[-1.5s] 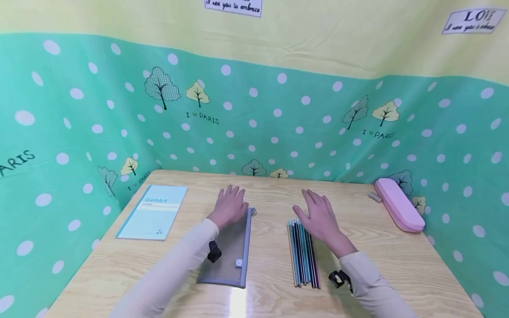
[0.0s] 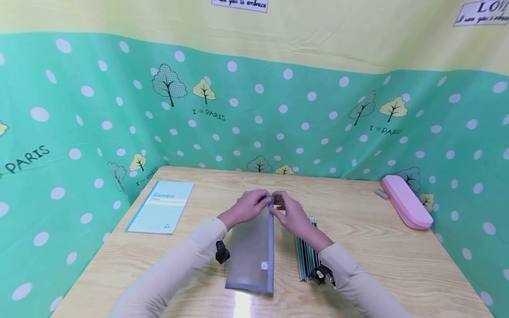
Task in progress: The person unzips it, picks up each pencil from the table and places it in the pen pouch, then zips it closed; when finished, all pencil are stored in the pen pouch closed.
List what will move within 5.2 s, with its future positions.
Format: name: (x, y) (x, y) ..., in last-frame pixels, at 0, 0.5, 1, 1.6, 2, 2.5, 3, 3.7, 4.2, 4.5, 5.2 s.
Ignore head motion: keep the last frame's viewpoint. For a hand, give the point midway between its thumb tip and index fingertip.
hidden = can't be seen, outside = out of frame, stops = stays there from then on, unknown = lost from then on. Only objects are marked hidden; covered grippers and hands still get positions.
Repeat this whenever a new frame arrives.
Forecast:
gray mesh zipper pouch: (252, 248) (253, 247) (257, 235) (246, 224) (255, 222) (264, 218) (262, 213) (256, 213) (254, 213) stops
red striped pencil: (319, 249) (319, 249) (319, 249) (319, 249) (319, 249) (319, 249) (319, 249) (319, 249) (319, 249) (320, 248) (321, 230)
left hand: (268, 202) (268, 201) (251, 190) (233, 182) (238, 182) (246, 190) (253, 210) (246, 211) stops
right hand: (268, 203) (274, 203) (274, 222) (285, 240) (285, 238) (278, 235) (274, 231) (303, 218) (317, 231) (316, 233) (318, 212)

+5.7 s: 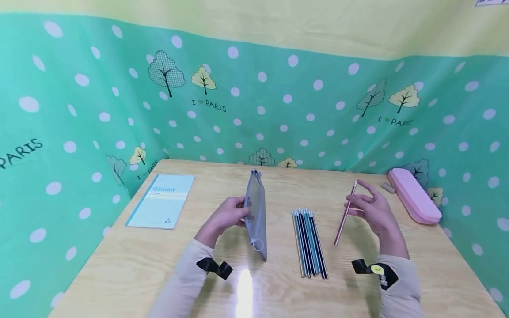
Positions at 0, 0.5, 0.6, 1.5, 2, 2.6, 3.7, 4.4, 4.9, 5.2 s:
red striped pencil: (345, 213) (344, 212) (343, 212) (343, 211) (340, 208) (337, 206) (319, 203) (295, 199) (281, 199) (278, 199)
right hand: (353, 187) (353, 184) (352, 184) (351, 182) (348, 178) (347, 175) (326, 173) (308, 172) (295, 172) (291, 172)

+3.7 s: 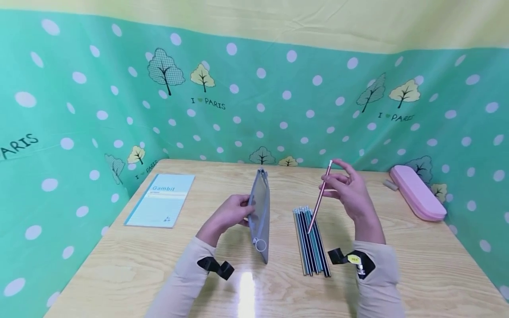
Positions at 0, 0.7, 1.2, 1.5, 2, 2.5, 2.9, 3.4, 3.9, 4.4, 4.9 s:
red striped pencil: (320, 197) (295, 194) (281, 194) (278, 195) (275, 198) (271, 202) (272, 202) (274, 203) (268, 205) hidden hidden
right hand: (326, 168) (308, 167) (295, 168) (291, 168) (286, 171) (274, 179) (274, 181) (275, 183) (275, 184) (277, 184) (297, 180)

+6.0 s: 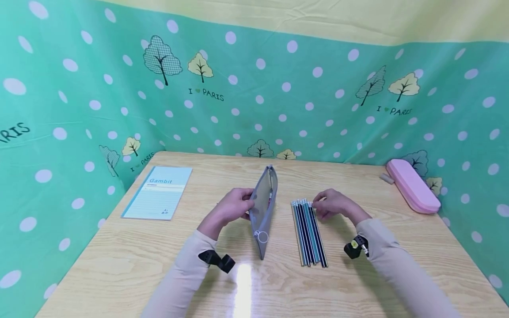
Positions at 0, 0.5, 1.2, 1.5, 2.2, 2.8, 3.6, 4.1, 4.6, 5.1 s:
black striped pencil: (320, 235) (319, 235) (322, 233) (324, 217) (323, 207) (321, 205) (309, 198) (304, 192) (282, 188) (278, 189)
right hand: (311, 207) (311, 210) (314, 208) (321, 189) (326, 174) (326, 172) (319, 168) (318, 164) (300, 161) (296, 161)

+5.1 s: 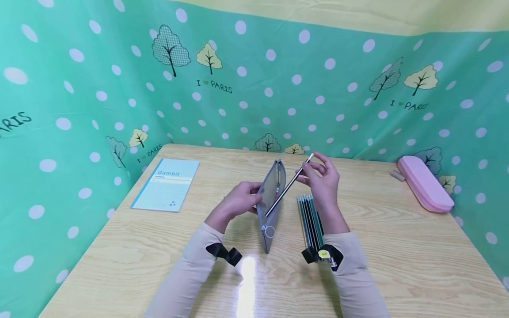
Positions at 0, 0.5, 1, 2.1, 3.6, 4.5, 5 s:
right hand: (307, 157) (299, 161) (293, 162) (289, 165) (290, 166) (288, 168) (296, 167)

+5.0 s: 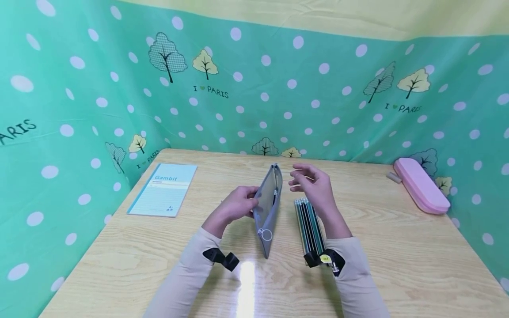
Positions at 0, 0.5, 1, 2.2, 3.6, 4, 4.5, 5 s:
blue striped pencil: hidden hidden (322, 235) (321, 235) (323, 217) (321, 204) (322, 197) (305, 197)
right hand: (291, 170) (298, 176) (308, 197) (314, 217) (319, 189) (328, 173) (332, 168) (315, 170)

